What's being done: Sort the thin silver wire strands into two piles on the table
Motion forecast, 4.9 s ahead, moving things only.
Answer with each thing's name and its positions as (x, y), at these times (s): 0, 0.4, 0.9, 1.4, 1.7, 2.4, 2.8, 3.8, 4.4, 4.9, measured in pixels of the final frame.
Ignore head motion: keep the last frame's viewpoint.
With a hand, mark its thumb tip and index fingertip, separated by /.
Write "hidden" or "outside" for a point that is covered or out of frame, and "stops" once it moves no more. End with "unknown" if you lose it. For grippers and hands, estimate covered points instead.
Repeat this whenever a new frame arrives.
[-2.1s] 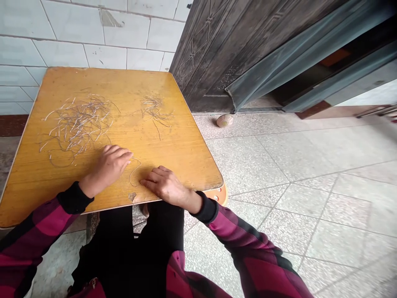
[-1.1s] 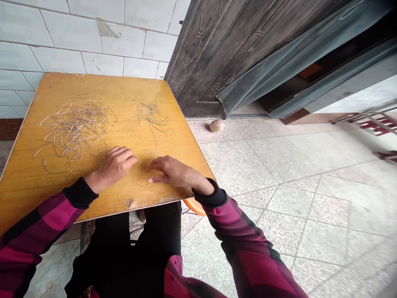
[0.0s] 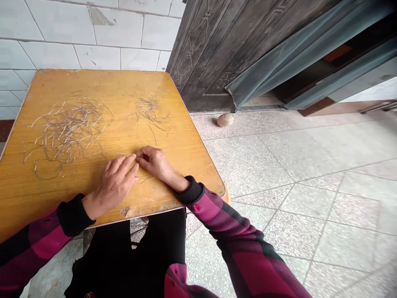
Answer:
thin silver wire strand: (136, 161) (135, 164) (135, 164) (135, 160) (135, 160) (135, 164) (135, 165) (128, 167) stops
left hand: (136, 176)/(139, 168) (135, 185)/(137, 189) (133, 184)/(135, 189) (135, 173)/(132, 179) (132, 169)/(131, 173) (134, 173)/(130, 179) (136, 175)/(131, 181) (131, 172)/(128, 167) (121, 173)/(133, 169) (119, 173)/(129, 171)
right hand: (139, 158)/(138, 161) (139, 157)/(138, 159) (140, 156)/(139, 159) (142, 149)/(142, 151) (141, 150)/(143, 152) (141, 154)/(143, 157) (142, 156)/(140, 159) (129, 180)/(130, 181) (133, 177)/(131, 181) (134, 173)/(134, 174)

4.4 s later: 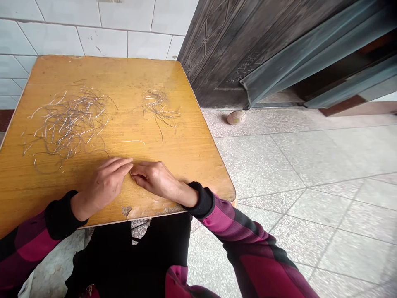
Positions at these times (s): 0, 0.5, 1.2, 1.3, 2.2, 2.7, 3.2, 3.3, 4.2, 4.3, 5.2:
thin silver wire strand: (131, 167) (131, 167) (133, 163) (133, 165) (135, 166) (134, 159) (132, 168) (132, 170) (127, 170) (127, 170) (127, 166)
left hand: (123, 171)/(136, 167) (122, 171)/(132, 170) (119, 175)/(126, 182) (121, 173)/(127, 178) (131, 173)/(126, 182) (128, 169)/(121, 176) (125, 175)/(127, 176) (127, 177)/(131, 178) (104, 187)/(127, 183) (104, 186)/(127, 185) (108, 187)/(125, 187)
right hand: (136, 176)/(134, 179) (138, 171)/(137, 172) (144, 155)/(146, 155) (143, 155)/(144, 156) (138, 155)/(134, 153) (141, 151)/(138, 149) (135, 162)/(135, 155) (135, 162)/(137, 157) (138, 201)/(135, 203) (139, 196)/(139, 201) (142, 189)/(145, 195)

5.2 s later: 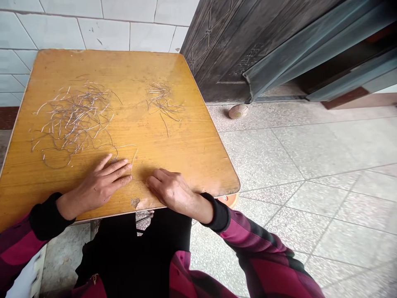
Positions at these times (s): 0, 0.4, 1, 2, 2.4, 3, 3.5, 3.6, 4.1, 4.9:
left hand: (116, 181)/(133, 180) (117, 180)/(134, 179) (119, 180)/(133, 178) (119, 180)/(133, 178) (129, 178)/(132, 178) (128, 175)/(133, 180) stops
right hand: (150, 182)/(152, 188) (151, 179)/(154, 186) (148, 168)/(152, 172) (151, 169)/(155, 167) (150, 170)/(158, 164) (134, 149)/(130, 148) (136, 158)/(136, 152) stops

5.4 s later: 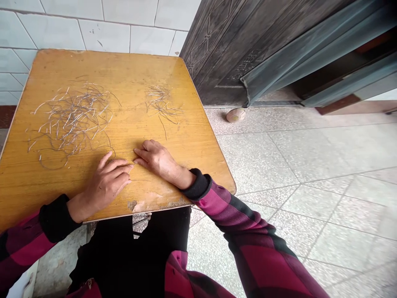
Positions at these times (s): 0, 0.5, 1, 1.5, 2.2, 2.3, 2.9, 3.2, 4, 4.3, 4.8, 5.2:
thin silver wire strand: (134, 163) (132, 166) (132, 166) (132, 166) (132, 166) (132, 166) (132, 166) (137, 162) (165, 135) stops
left hand: (129, 177)/(131, 180) (129, 176)/(131, 166) (130, 175)/(132, 159) (129, 174)/(132, 159) (93, 150)/(91, 136) (89, 148)/(89, 136) (87, 147)/(88, 140) (86, 146)/(88, 140) (88, 147)/(89, 141) (93, 151)/(96, 148) (100, 154)/(100, 156) (87, 146)/(93, 144)
right hand: (134, 160)/(135, 156) (143, 149)/(142, 143) (142, 186)/(139, 159) (143, 184)/(143, 152) (155, 189)/(152, 180) (151, 187)/(148, 176) (146, 180)/(150, 184) (154, 174)/(157, 178) (175, 138)/(175, 142) (172, 142)/(169, 135) (149, 164)/(149, 159) (116, 158)/(118, 152)

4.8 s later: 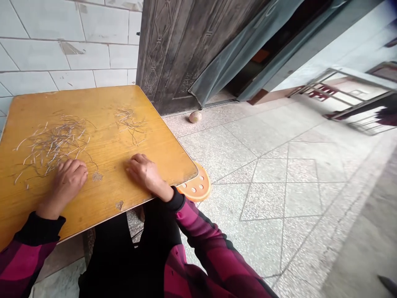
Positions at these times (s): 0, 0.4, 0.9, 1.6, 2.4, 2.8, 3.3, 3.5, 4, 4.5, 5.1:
thin silver wire strand: hidden hidden hidden (73, 166) (105, 171) (110, 171) (123, 167) (123, 173) (124, 179) (124, 181) (122, 183)
left hand: (86, 171)/(87, 173) (73, 167)/(79, 164) (62, 170)/(68, 164) (63, 168)/(69, 161) (91, 175)/(94, 164) (96, 170)/(101, 156) (82, 164)/(87, 168) (56, 169)/(66, 171) (113, 187)/(125, 173) (115, 181)/(126, 171) (121, 183)/(127, 172)
right hand: (128, 169)/(128, 166) (100, 170)/(101, 166) (87, 172)/(94, 176) (83, 171)/(85, 176) (121, 187)/(117, 184) (118, 198)/(111, 196) (138, 178)/(139, 181) (133, 187)/(131, 186) (128, 193)/(128, 195) (128, 192)/(123, 191) (126, 201)/(122, 198)

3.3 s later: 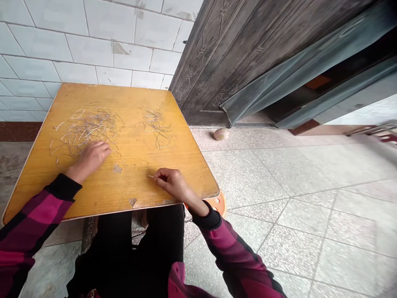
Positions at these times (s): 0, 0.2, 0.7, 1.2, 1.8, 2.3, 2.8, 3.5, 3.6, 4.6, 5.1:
thin silver wire strand: (144, 165) (143, 171) (142, 176) (141, 179) stops
left hand: (106, 152)/(109, 157) (85, 150)/(93, 154) (131, 181)/(145, 172) (133, 176)/(145, 169) (138, 180)/(146, 170) (136, 182)/(146, 170) (133, 182)/(146, 171) (133, 181)/(146, 170) (134, 181)/(146, 170) (142, 205)/(145, 189) (151, 210)/(144, 184)
right hand: (156, 179)/(156, 182) (149, 187)/(147, 185) (143, 191)/(143, 193) (143, 190)/(138, 188) (139, 198)/(135, 194) (144, 198)/(141, 197) (147, 194)/(141, 194) (159, 186)/(157, 192) (159, 185)/(158, 191) (162, 182)/(160, 187) (156, 186)/(161, 186)

